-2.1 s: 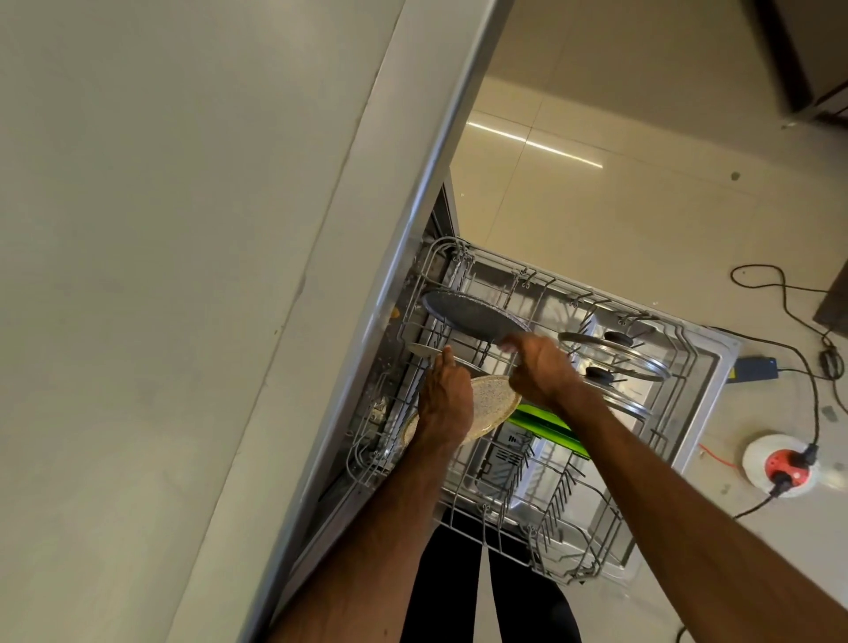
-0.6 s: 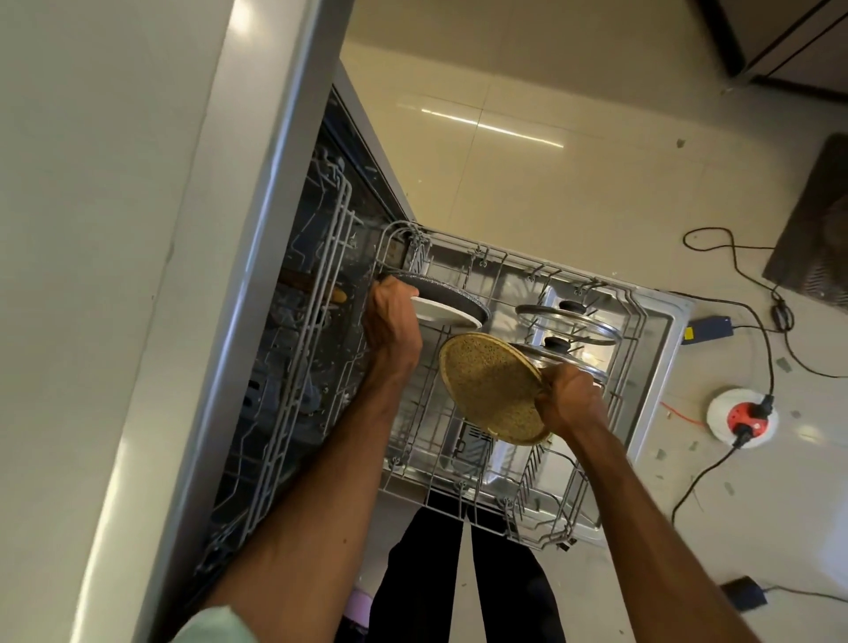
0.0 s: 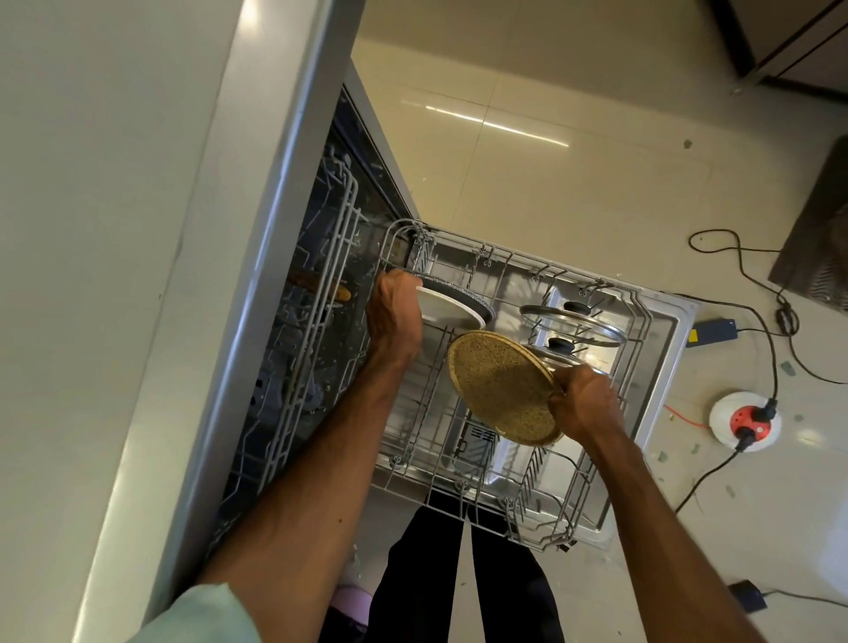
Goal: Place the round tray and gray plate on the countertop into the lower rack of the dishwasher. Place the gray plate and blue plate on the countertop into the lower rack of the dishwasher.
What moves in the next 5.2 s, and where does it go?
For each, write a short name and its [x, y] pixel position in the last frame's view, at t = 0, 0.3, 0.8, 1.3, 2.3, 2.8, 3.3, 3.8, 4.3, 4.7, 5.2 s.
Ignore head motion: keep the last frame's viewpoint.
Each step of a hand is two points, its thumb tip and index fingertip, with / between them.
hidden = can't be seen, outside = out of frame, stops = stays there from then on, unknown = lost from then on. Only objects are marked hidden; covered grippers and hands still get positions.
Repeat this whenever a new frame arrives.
tan speckled round tray: [505, 387] [501, 389] [504, 379] [496, 320] [432, 269] [441, 278] [431, 283] [437, 276] [437, 276] hidden hidden
left hand: [407, 292]/[412, 291] [410, 283]/[413, 278] [414, 292]/[418, 284] [415, 289]/[409, 269] [411, 327]/[405, 286] [408, 330]/[406, 287] [406, 335]/[406, 283] [407, 395]/[401, 344] outside unknown
right hand: [554, 393]/[547, 385] [554, 396]/[543, 391] [549, 389]/[543, 377] [572, 337]/[552, 330] [477, 261]/[460, 254] [478, 274]/[465, 265] [473, 300]/[468, 256] [495, 365]/[479, 350] outside unknown

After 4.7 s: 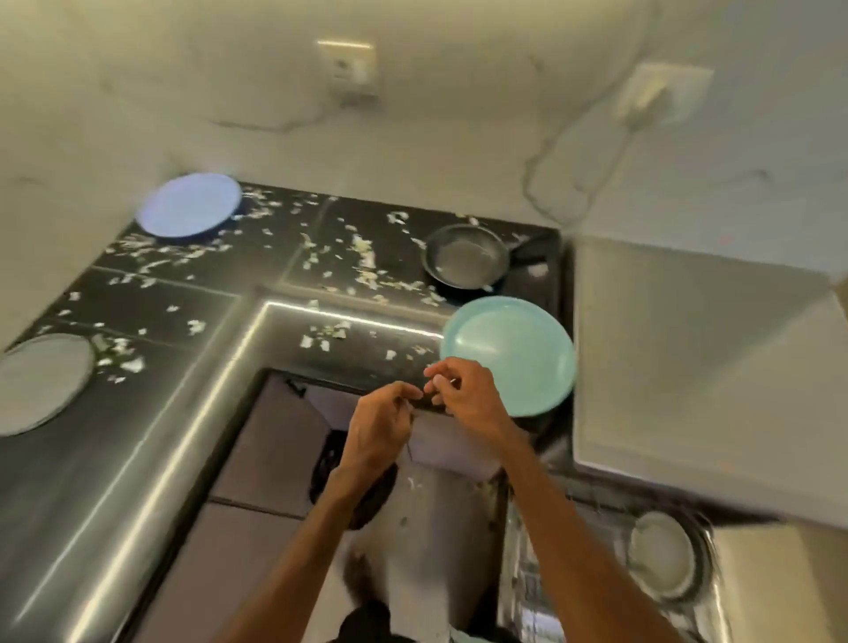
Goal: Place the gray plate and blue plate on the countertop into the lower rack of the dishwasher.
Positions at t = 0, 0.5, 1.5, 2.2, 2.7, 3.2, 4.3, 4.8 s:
gray speckled plate: [37, 383] [37, 383] [37, 383] [49, 375] [218, 284] [272, 275] [302, 290] [392, 310]
periwinkle blue plate: [189, 204] [189, 204] [189, 204] [189, 204] [189, 204] [189, 204] [229, 291] [313, 315]
left hand: [401, 405]/[418, 397] [198, 369]/[214, 362] [62, 420]/[48, 414] [64, 381]/[65, 375] [170, 315]/[171, 293] [199, 254]/[189, 251] [195, 328]/[196, 316] [267, 319]/[274, 314]
right hand: [443, 379]/[429, 377] [256, 332]/[242, 334] [167, 350]/[156, 353] [153, 344]/[148, 346] [211, 291]/[222, 293] [271, 293]/[278, 296] [313, 315]/[311, 313] [413, 353]/[413, 345]

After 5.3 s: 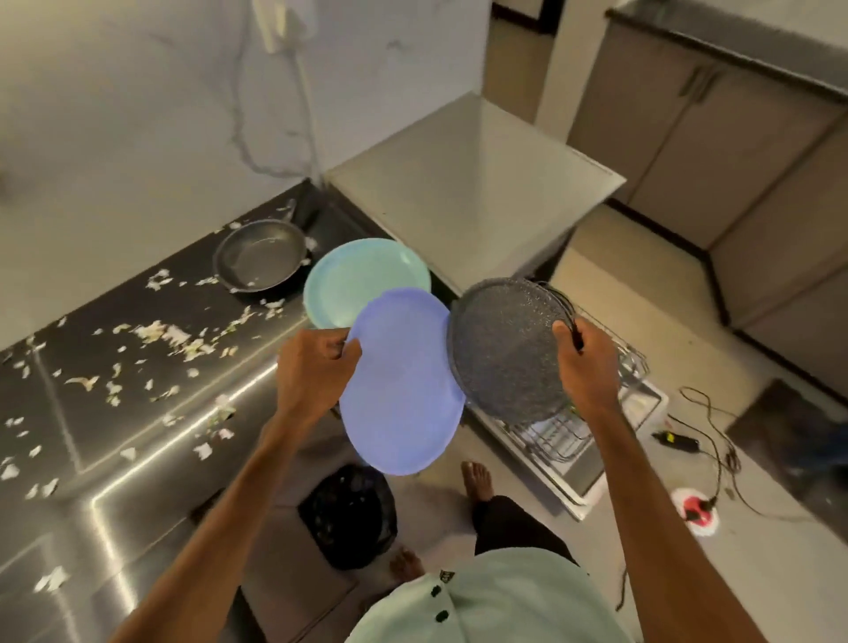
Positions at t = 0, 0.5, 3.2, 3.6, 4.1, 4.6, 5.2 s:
gray speckled plate: [511, 350] [666, 307] [575, 268] [587, 272] [587, 272] [587, 272] hidden
periwinkle blue plate: [401, 381] [593, 288] [559, 327] [580, 316] [639, 268] [616, 266] [594, 265]
left hand: [351, 341]/[343, 365] [564, 278]/[566, 277] [569, 300]/[570, 296] [561, 300]/[565, 298] [556, 296]/[560, 295] [559, 302]/[566, 299] [553, 305]/[565, 296]
right hand: [560, 322]/[563, 347] [681, 318]/[676, 326] [580, 303]/[579, 303] [601, 311]/[597, 312] [668, 277]/[663, 272] [636, 282]/[630, 273] [611, 275]/[600, 267]

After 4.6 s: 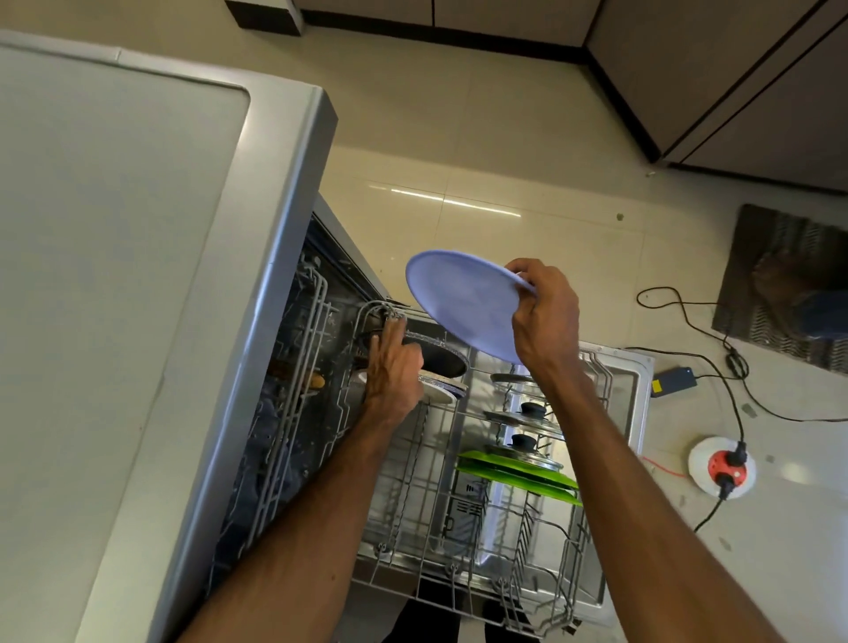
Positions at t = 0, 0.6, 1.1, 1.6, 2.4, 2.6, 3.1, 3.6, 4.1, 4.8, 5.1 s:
periwinkle blue plate: [477, 305] [428, 312] [408, 318] [385, 329] [410, 332] [406, 335] [403, 337] [404, 332] [397, 335] [400, 357] [410, 362]
left hand: [410, 379]/[420, 367] [401, 400]/[415, 364] [401, 401]/[413, 364] [408, 395]/[414, 358] [399, 389]/[413, 364] [401, 392]/[413, 367] [404, 401]/[413, 375] [401, 403]/[412, 374] [403, 396]/[413, 369] [407, 397]/[411, 365] [397, 415]/[398, 368]
right hand: [535, 296]/[513, 273] [476, 294]/[446, 280] [434, 299]/[413, 292] [401, 320]/[381, 295] [452, 321]/[437, 307] [443, 323]/[426, 305] [442, 343]/[436, 341] [458, 323]/[447, 323] [457, 344]/[448, 331] [457, 378]/[450, 360] [462, 387]/[466, 360]

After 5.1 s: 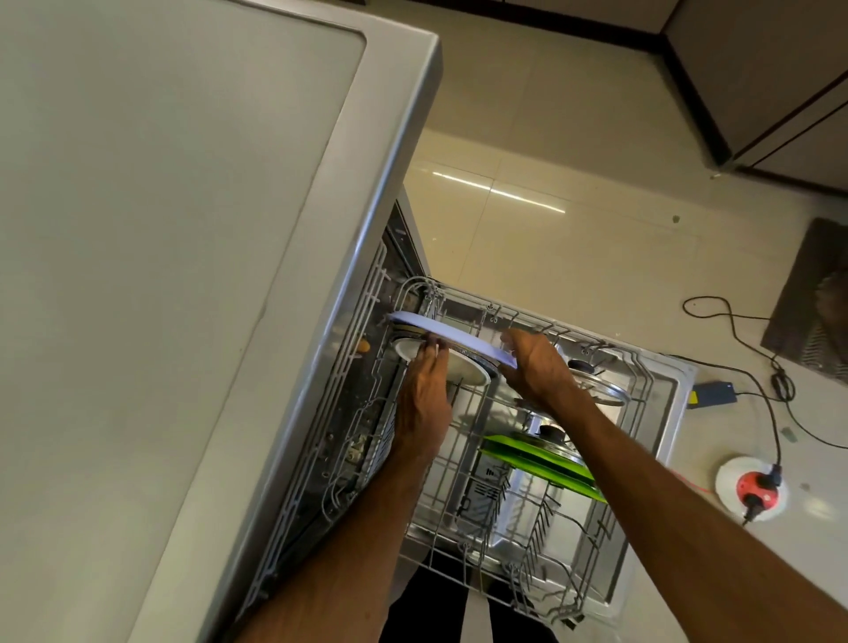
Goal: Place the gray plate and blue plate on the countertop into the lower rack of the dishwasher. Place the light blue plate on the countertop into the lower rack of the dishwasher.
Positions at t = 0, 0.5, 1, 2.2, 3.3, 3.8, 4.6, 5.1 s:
light turquoise plate: hidden outside outside outside [681, 440] [592, 297] [470, 292] [467, 299]
left hand: [435, 388]/[441, 342] [403, 520]/[412, 475] unknown
right hand: [502, 369]/[508, 343] [481, 468]/[466, 457] unknown

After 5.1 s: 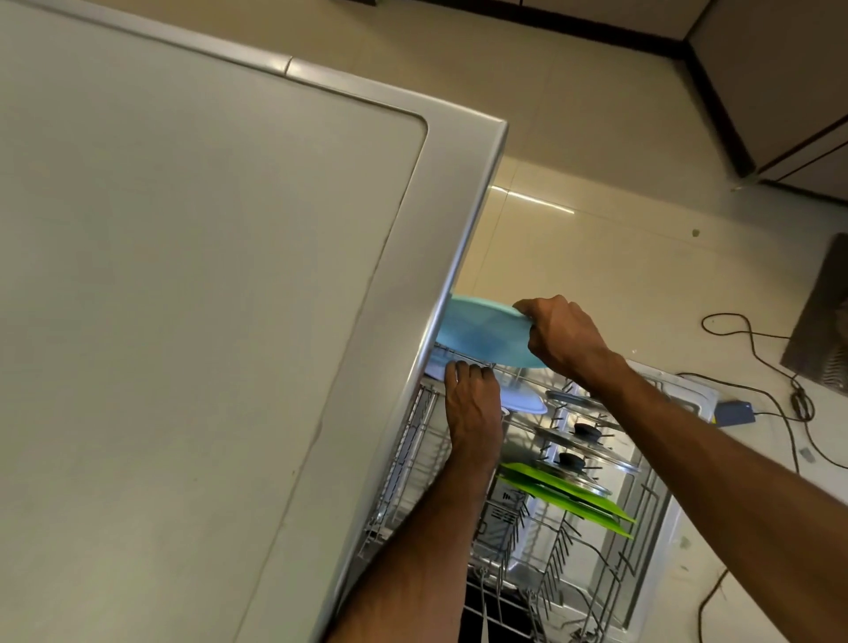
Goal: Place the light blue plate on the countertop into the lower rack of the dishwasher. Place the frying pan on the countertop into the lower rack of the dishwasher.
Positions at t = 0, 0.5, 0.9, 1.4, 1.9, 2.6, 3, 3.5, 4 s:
periwinkle blue plate: [482, 386] [481, 382] [480, 384] [481, 386] [466, 370] [454, 414] [454, 414] [454, 414] hidden
light turquoise plate: [490, 331] [485, 330] [481, 328] [474, 338] [461, 350] [464, 369] [435, 489] [435, 489] hidden
left hand: [486, 397]/[480, 377] [488, 396]/[480, 378] [487, 397]/[482, 382] [490, 396]/[481, 377] [473, 407]/[458, 368] [457, 486]/[429, 422] outside unknown
right hand: [542, 330]/[523, 322] [533, 346]/[524, 330] [530, 334]/[514, 321] [509, 345]/[501, 324] [501, 373]/[499, 360] [529, 422]/[506, 383] [480, 571]/[425, 596] unknown

